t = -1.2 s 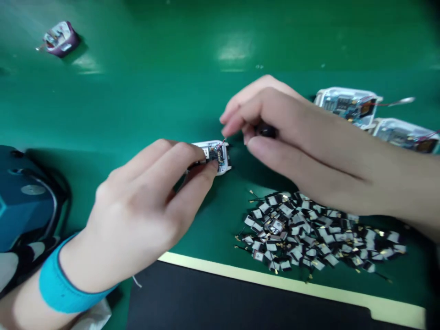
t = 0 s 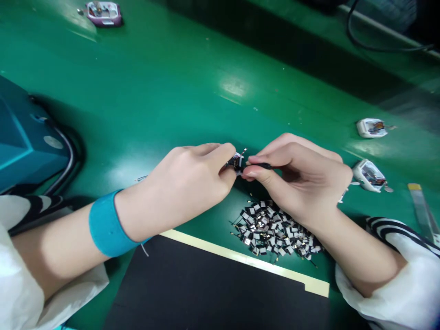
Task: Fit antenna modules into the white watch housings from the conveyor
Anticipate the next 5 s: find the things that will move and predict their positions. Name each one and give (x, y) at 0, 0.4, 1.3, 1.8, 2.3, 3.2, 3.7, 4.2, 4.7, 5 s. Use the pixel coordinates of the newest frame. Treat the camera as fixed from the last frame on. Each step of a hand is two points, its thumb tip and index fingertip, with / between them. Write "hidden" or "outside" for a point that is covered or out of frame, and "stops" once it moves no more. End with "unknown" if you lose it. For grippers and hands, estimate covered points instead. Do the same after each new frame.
white watch housing: (235, 164) (235, 162) (236, 172) (236, 169) (248, 178) (247, 168) (248, 168) (247, 176) (255, 179) (253, 77)
white watch housing: (372, 127) (372, 127) (372, 127) (372, 127) (372, 127) (372, 127) (372, 127) (372, 127) (372, 127) (361, 91)
left hand: (228, 165)/(218, 180) (227, 165)/(218, 183) (227, 182)/(266, 123) (234, 183)/(252, 133) (239, 192)/(256, 133) (251, 190)/(240, 140) (252, 193)/(237, 146) (250, 197)/(236, 159) (260, 197)/(248, 157) (257, 96)/(244, 60)
right hand: (247, 173)/(256, 175) (244, 166)/(256, 179) (250, 166)/(251, 169) (247, 167)/(248, 169) (255, 167)/(240, 167) (254, 154)/(255, 166) (260, 166)/(245, 157) (252, 164)/(248, 167) (262, 163)/(251, 166) (330, 106)/(332, 65)

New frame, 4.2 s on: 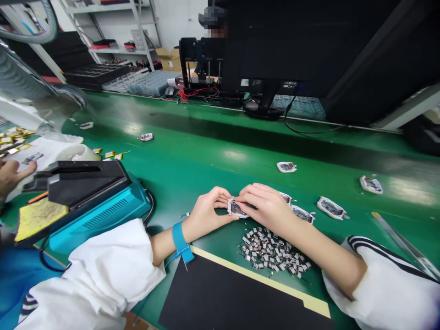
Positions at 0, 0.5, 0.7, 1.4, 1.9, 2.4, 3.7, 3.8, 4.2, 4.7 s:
white watch housing: (237, 208) (243, 210) (236, 164) (213, 159) stops
white watch housing: (286, 167) (286, 167) (285, 165) (250, 197) (251, 199) (250, 199) (240, 200) stops
small antenna module: hidden hidden hidden hidden (252, 224) (245, 223) (236, 196) (236, 196) (238, 199) (241, 200)
left hand: (240, 219)/(231, 200) (245, 219)/(236, 199) (238, 171)/(230, 159) (258, 232)/(265, 237) (246, 226)/(253, 229) (236, 226)/(242, 224) (235, 198)/(238, 197) (234, 198)/(237, 197) (236, 203)/(238, 201) (238, 204)/(241, 204)
right hand: (238, 202)/(239, 204) (242, 201)/(240, 204) (279, 171)/(273, 154) (256, 204)/(250, 192) (264, 213)/(257, 205) (258, 226)/(255, 225) (242, 212)/(240, 194) (240, 209)/(236, 195) (240, 207)/(234, 195) (241, 207)/(236, 199)

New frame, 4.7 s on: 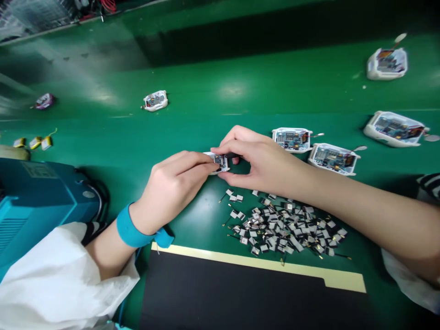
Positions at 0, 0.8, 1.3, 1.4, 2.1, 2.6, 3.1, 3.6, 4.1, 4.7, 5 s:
thin black stick tool: (232, 156) (234, 156) (233, 155) (233, 156) (235, 154) (259, 158) (228, 160) (230, 159) (229, 159) (251, 148) (245, 153)
right hand: (221, 174)/(213, 162) (222, 172)/(218, 163) (222, 172)/(217, 161) (222, 173)/(217, 161) (223, 170)/(215, 155) (251, 163)/(231, 149) (224, 176)/(222, 158) (225, 175)/(221, 159) (226, 173)/(223, 160) (242, 158)/(236, 153) (241, 159)/(233, 146)

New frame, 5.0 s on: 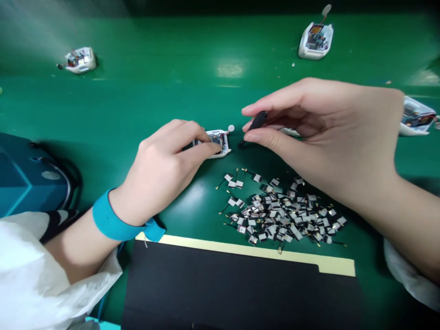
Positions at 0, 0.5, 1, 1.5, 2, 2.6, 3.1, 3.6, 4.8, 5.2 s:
white watch housing: (214, 144) (212, 145) (211, 145) (209, 146) (209, 148) (212, 146) (218, 145) (215, 147) (199, 155) (200, 154)
thin black stick tool: (255, 126) (239, 130) (234, 133) (222, 140) (221, 146) (249, 117) (247, 125) (234, 136) hidden hidden
left hand: (216, 153)/(221, 150) (213, 150)/(216, 151) (212, 149)/(214, 154) (211, 148)/(206, 157) (211, 149)/(206, 158) (212, 151)/(217, 151) (220, 157)/(219, 150) (220, 157)/(222, 134) (201, 167)/(212, 107) (204, 175)/(198, 94)
right hand: (249, 134)/(241, 117) (237, 132)/(236, 136) (234, 132)/(233, 140) (219, 141)/(223, 148) (211, 144)/(230, 152) (242, 111)/(273, 116) (235, 120)/(256, 130) (222, 138)/(239, 144) (206, 156)/(212, 156) (210, 148)/(216, 149)

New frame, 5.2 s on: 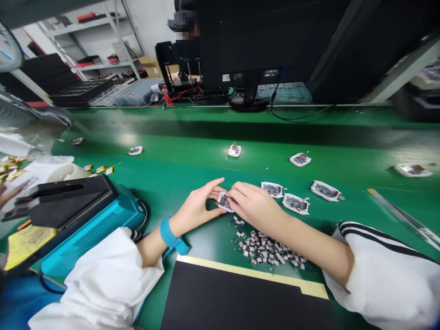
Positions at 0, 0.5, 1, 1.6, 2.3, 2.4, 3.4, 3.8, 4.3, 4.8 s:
white watch housing: (225, 202) (228, 205) (227, 206) (228, 203) (227, 201) (226, 200) (188, 157) stops
white watch housing: (234, 150) (234, 150) (234, 150) (234, 150) (234, 150) (234, 150) (221, 152) (223, 192) stops
small antenna module: hidden hidden hidden hidden hidden hidden hidden hidden (240, 214) (232, 204)
left hand: (227, 212)/(227, 180) (229, 215)/(228, 183) (228, 216)/(229, 185) (228, 214)/(227, 186) (230, 212)/(221, 184) (230, 212)/(222, 183) (225, 202)/(235, 203) (229, 219)/(234, 219) (232, 216)/(240, 216) (229, 211)/(234, 205)
right hand: (229, 199)/(232, 200) (228, 197)/(233, 202) (226, 200)/(230, 205) (230, 197)/(227, 200) (227, 195)/(226, 194) (226, 194)/(227, 194) (225, 158)/(223, 152) (229, 201)/(224, 188) (231, 189)/(229, 189) (237, 203)/(232, 191)

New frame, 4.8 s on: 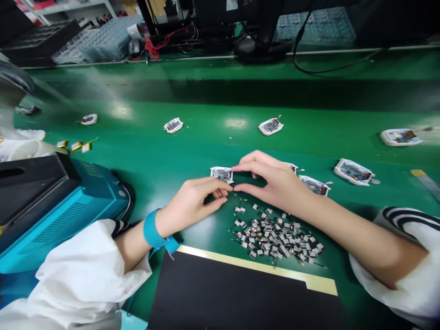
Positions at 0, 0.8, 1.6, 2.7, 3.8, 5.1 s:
thin black stick tool: (241, 167) (238, 166) (240, 172) (239, 172) (240, 171) (231, 173)
small antenna module: (230, 191) (222, 175) (225, 176) (225, 177) (226, 177) (222, 177)
left hand: (226, 198)/(233, 192) (219, 181)/(225, 180) (222, 181)/(225, 181) (226, 180)/(225, 181) (227, 179)/(224, 180) (223, 183)/(223, 184)
right hand: (236, 188)/(230, 174) (227, 190)/(225, 167) (226, 185)/(222, 173) (226, 185)/(223, 172) (225, 185)/(223, 173) (229, 174)/(229, 177)

